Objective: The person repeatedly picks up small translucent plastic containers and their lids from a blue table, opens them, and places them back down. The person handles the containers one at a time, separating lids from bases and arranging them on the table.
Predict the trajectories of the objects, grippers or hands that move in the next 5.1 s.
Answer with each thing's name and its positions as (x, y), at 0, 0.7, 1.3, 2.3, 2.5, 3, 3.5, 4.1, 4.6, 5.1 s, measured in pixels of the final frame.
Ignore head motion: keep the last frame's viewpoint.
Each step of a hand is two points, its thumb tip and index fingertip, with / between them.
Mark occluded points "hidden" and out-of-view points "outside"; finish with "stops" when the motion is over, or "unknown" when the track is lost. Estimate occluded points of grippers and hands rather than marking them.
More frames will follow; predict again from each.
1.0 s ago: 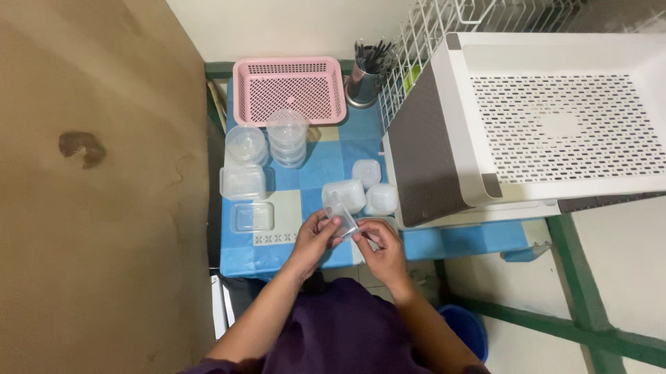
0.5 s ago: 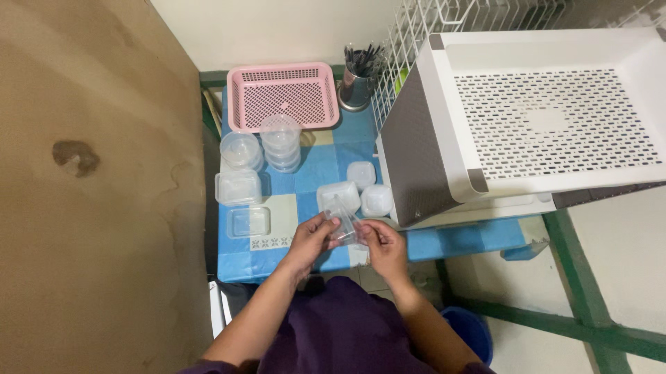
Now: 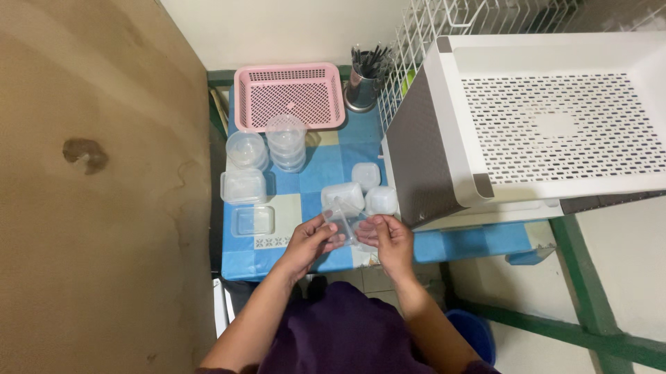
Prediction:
clear rectangular container base: (337, 228) (295, 225) (297, 232) (314, 229) (327, 228) (344, 199) stops
clear rectangular container base: (254, 220) (254, 220) (254, 220) (254, 220) (254, 220) (254, 220) (254, 220) (254, 220) (255, 222) (298, 227)
translucent rectangular lid: (253, 219) (253, 219) (253, 219) (253, 219) (253, 219) (253, 219) (253, 219) (253, 219) (254, 221) (297, 225)
left hand: (333, 226)/(332, 213) (280, 217)/(292, 209) (284, 228)/(291, 215) (313, 242)/(303, 214) (328, 247)/(314, 211) (303, 236)/(286, 210) (241, 234)/(228, 230) (234, 228)/(222, 231) (243, 234)/(242, 241) (278, 228)/(273, 233)
right hand: (377, 219)/(367, 220) (384, 219)/(382, 218) (392, 256)/(393, 248) (385, 250)/(385, 239) (364, 242)/(356, 239) (361, 205)/(365, 204) (362, 198)/(367, 195) (359, 205)/(365, 199) (350, 214)/(351, 205) (334, 229)/(335, 213)

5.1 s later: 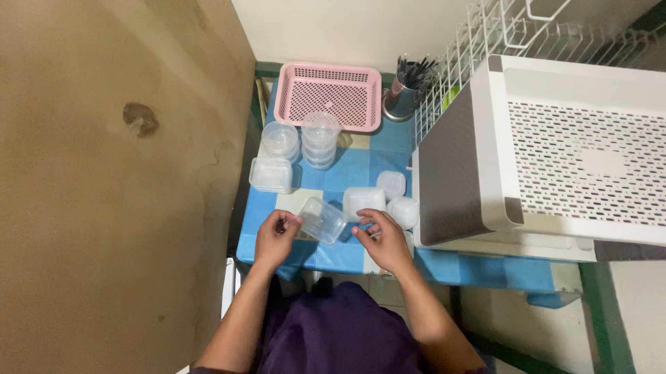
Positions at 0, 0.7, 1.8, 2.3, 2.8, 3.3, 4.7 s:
clear rectangular container base: (322, 221) (364, 240) (374, 264) (368, 267) (359, 275) (347, 276) (349, 283)
translucent rectangular lid: (322, 219) (364, 236) (374, 255) (376, 260) (388, 255) (404, 264) (401, 256)
left hand: (300, 220)/(295, 223) (332, 228)/(343, 214) (350, 238)/(359, 231) (347, 240)/(354, 235) (338, 246)/(351, 245) (323, 250)/(336, 244) (325, 259)/(335, 253)
right hand: (355, 231)/(359, 215) (380, 242)/(376, 240) (384, 272)/(387, 261) (387, 272)/(387, 268) (404, 263)/(402, 257) (419, 277)/(420, 269) (423, 273)/(420, 263)

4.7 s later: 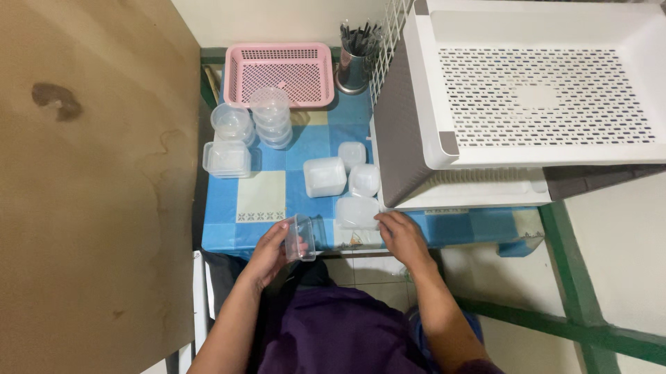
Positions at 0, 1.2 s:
clear rectangular container base: (301, 238) (309, 227)

